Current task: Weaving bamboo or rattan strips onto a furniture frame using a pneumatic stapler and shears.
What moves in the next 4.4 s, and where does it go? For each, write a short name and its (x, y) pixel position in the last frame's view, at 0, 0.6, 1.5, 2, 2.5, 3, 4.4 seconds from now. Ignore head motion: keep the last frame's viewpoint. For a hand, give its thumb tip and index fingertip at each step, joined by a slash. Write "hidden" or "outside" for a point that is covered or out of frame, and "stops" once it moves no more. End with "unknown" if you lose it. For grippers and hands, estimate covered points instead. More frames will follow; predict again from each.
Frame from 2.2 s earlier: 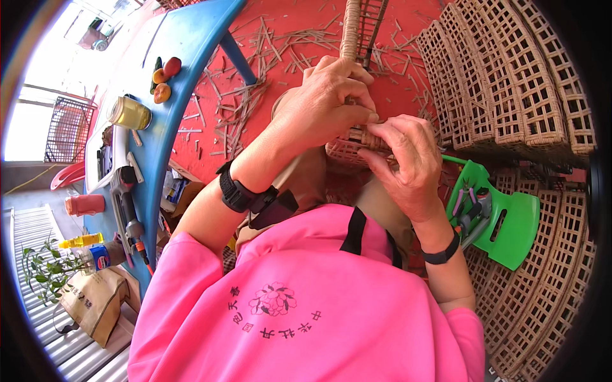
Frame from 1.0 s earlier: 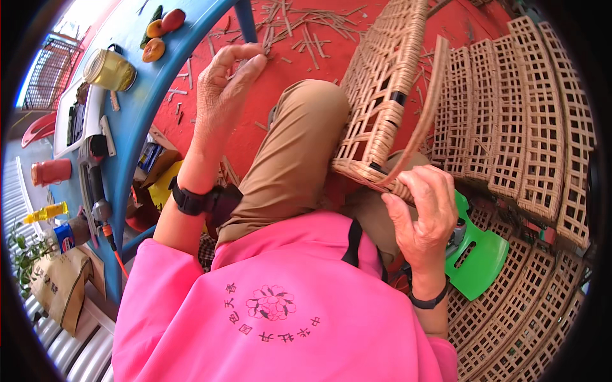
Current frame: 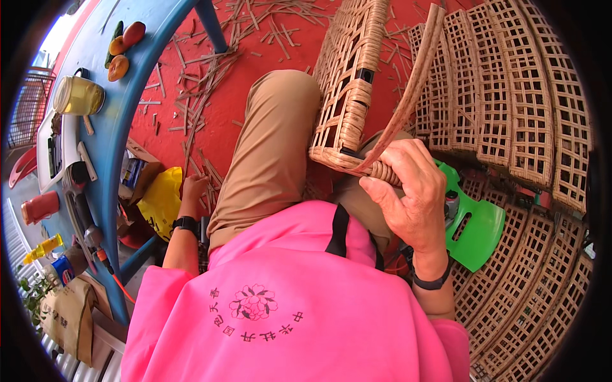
woven rattan furniture frame: (352, 91) (352, 91) (358, 64) (352, 58) (345, 54) (341, 50) (347, 62)
left hand: (207, 177)/(205, 179) (211, 187)/(209, 189) (202, 186)/(199, 185) (203, 177)/(197, 174) (189, 192)/(177, 191) (170, 188)/(162, 189) (208, 171)/(207, 172)
right hand: (365, 178)/(377, 156) (366, 178)/(379, 160) (428, 196)/(439, 184) (421, 194)/(429, 182) (406, 193)/(414, 180) (390, 188)/(398, 176) (406, 193)/(413, 180)

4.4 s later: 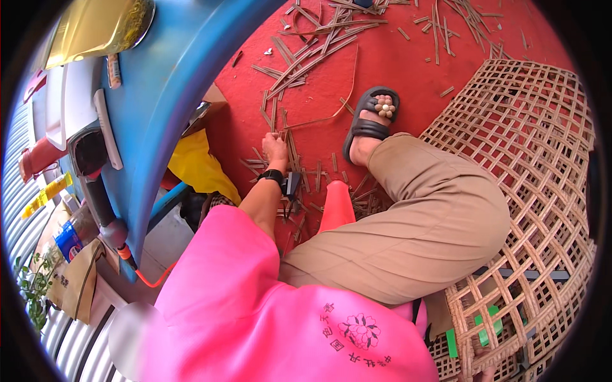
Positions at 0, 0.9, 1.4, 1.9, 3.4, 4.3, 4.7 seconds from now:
woven rattan furniture frame: (526, 181) (541, 195) (531, 181) (535, 202) (520, 353) stops
long rattan strip: (339, 107) (338, 136) (349, 95) (346, 94) outside outside outside
left hand: (282, 134)/(280, 133) (293, 160)/(288, 159) (340, 92)/(330, 93) (346, 85)/(344, 87) (466, 372)/(471, 375) (459, 364)/(457, 375) (467, 367)/(466, 377)
right hand: (467, 355)/(478, 351) (469, 360)/(479, 358) (468, 360)/(479, 354) (459, 361)/(473, 351) (486, 347)/(489, 331) stops

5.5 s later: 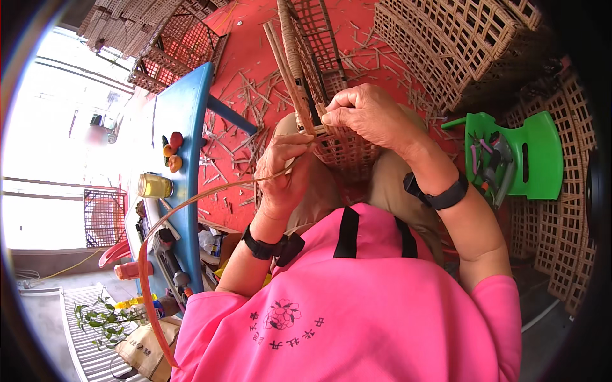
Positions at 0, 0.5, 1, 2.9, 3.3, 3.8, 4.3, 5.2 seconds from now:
woven rattan furniture frame: (320, 81) (318, 82) (316, 84) (303, 74) (305, 68) (334, 95) (329, 83) (326, 117)
long rattan strip: (186, 202) (193, 217) (242, 241) (213, 100) (241, 115) (222, 113) (221, 122) (258, 89)
gray pneumatic stapler: (501, 164) (501, 164) (501, 164) (501, 164) (501, 164) (501, 164) (499, 159) (471, 190)
left hand: (312, 145)/(304, 148) (314, 147)/(304, 149) (315, 142)/(311, 140) (335, 118)/(330, 109) (333, 127)/(338, 115) (330, 126)/(331, 120) (329, 127)/(331, 121) (359, 116)/(361, 108)
right hand: (327, 117)/(330, 119) (326, 117)/(330, 118) (325, 117)/(328, 117) (344, 131)/(337, 104) (338, 132)/(333, 97) (463, 131)/(481, 122) (488, 161)/(507, 160) (424, 238)/(432, 230)

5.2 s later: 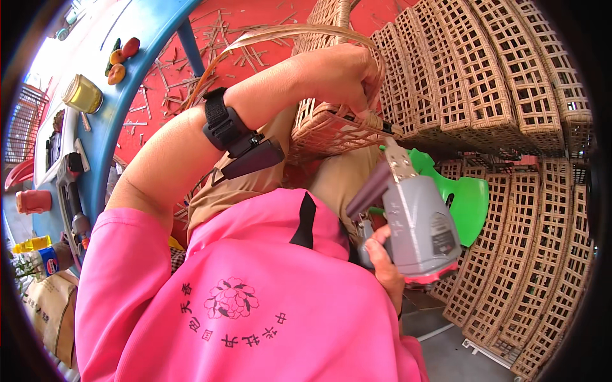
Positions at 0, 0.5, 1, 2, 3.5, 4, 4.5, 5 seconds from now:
woven rattan furniture frame: (327, 95) (335, 106) (334, 107) (332, 74) (343, 76) (343, 77) (343, 79) (345, 74)
long rattan strip: (277, 32) (305, 29) (303, 28) (349, 170) (309, 127) (309, 129) (309, 131) (296, 93)
gray pneumatic stapler: (416, 215) (397, 200) (392, 196) (393, 199) (391, 198) (394, 198) (395, 199) (390, 196)
left hand: (361, 112)/(364, 106) (374, 115)/(375, 110) (374, 115)/(375, 109) (351, 131)/(358, 125) (365, 116)/(362, 107) (365, 117)/(360, 107) (365, 118)/(363, 109) (375, 118)/(365, 110)
right hand: (367, 242)/(377, 237) (353, 228)/(350, 215) (365, 217)/(356, 203) (362, 212)/(362, 203) (341, 230)/(346, 214) (340, 229)/(350, 212) (340, 227)/(350, 212) (339, 209)/(351, 195)

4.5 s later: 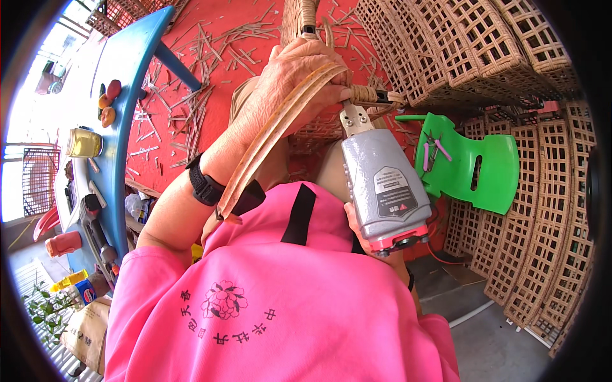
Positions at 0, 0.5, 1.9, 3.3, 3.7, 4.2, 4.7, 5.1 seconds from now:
woven rattan furniture frame: (310, 57) (304, 51) (342, 47) (284, 33) stops
long rattan strip: (271, 126) (241, 93) (265, 126) (317, 245) (306, 177) (341, 201) stops
gray pneumatic stapler: (382, 183) (374, 182) (446, 175) (455, 171) stops
pink-handled shears: (433, 150) (433, 150) (433, 150) (445, 141) (503, 88) (475, 52) (440, 92) (480, 119)
left hand: (339, 93)/(333, 84) (345, 90)/(332, 84) (323, 103)/(322, 80) (327, 157)/(343, 142) (318, 162)/(332, 146) (333, 142)/(324, 75) (382, 140)/(367, 107) (373, 127)/(383, 103)
right hand: (347, 217)/(356, 200) (343, 198)/(353, 180) (432, 185)/(451, 183) (440, 146)/(441, 146) (504, 127)/(498, 127) (463, 189)/(448, 137) (439, 184)/(396, 77) (462, 176)/(441, 89)

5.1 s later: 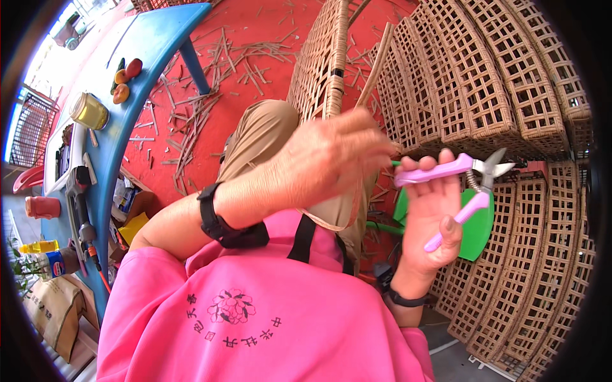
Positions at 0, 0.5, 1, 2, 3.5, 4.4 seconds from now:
woven rattan furniture frame: (322, 76) (322, 83) (320, 85) (326, 97) (330, 103) (323, 88)
long rattan strip: (337, 228) (337, 228) (337, 228) (337, 228) (443, 119) (351, 159)
pink-handled shears: (464, 183) (392, 156) (391, 149) (427, 154) (415, 192) (415, 192)
left hand: (378, 172)/(390, 155) (357, 131)/(359, 125) (358, 138)/(358, 132) (290, 130)/(287, 115) (361, 110)/(344, 100) (336, 169)/(337, 148)
right hand: (442, 220)/(437, 148) (400, 177)/(414, 137) (412, 160)/(408, 126) (406, 168)/(425, 137) (351, 151)/(365, 128) (351, 151)/(342, 105)

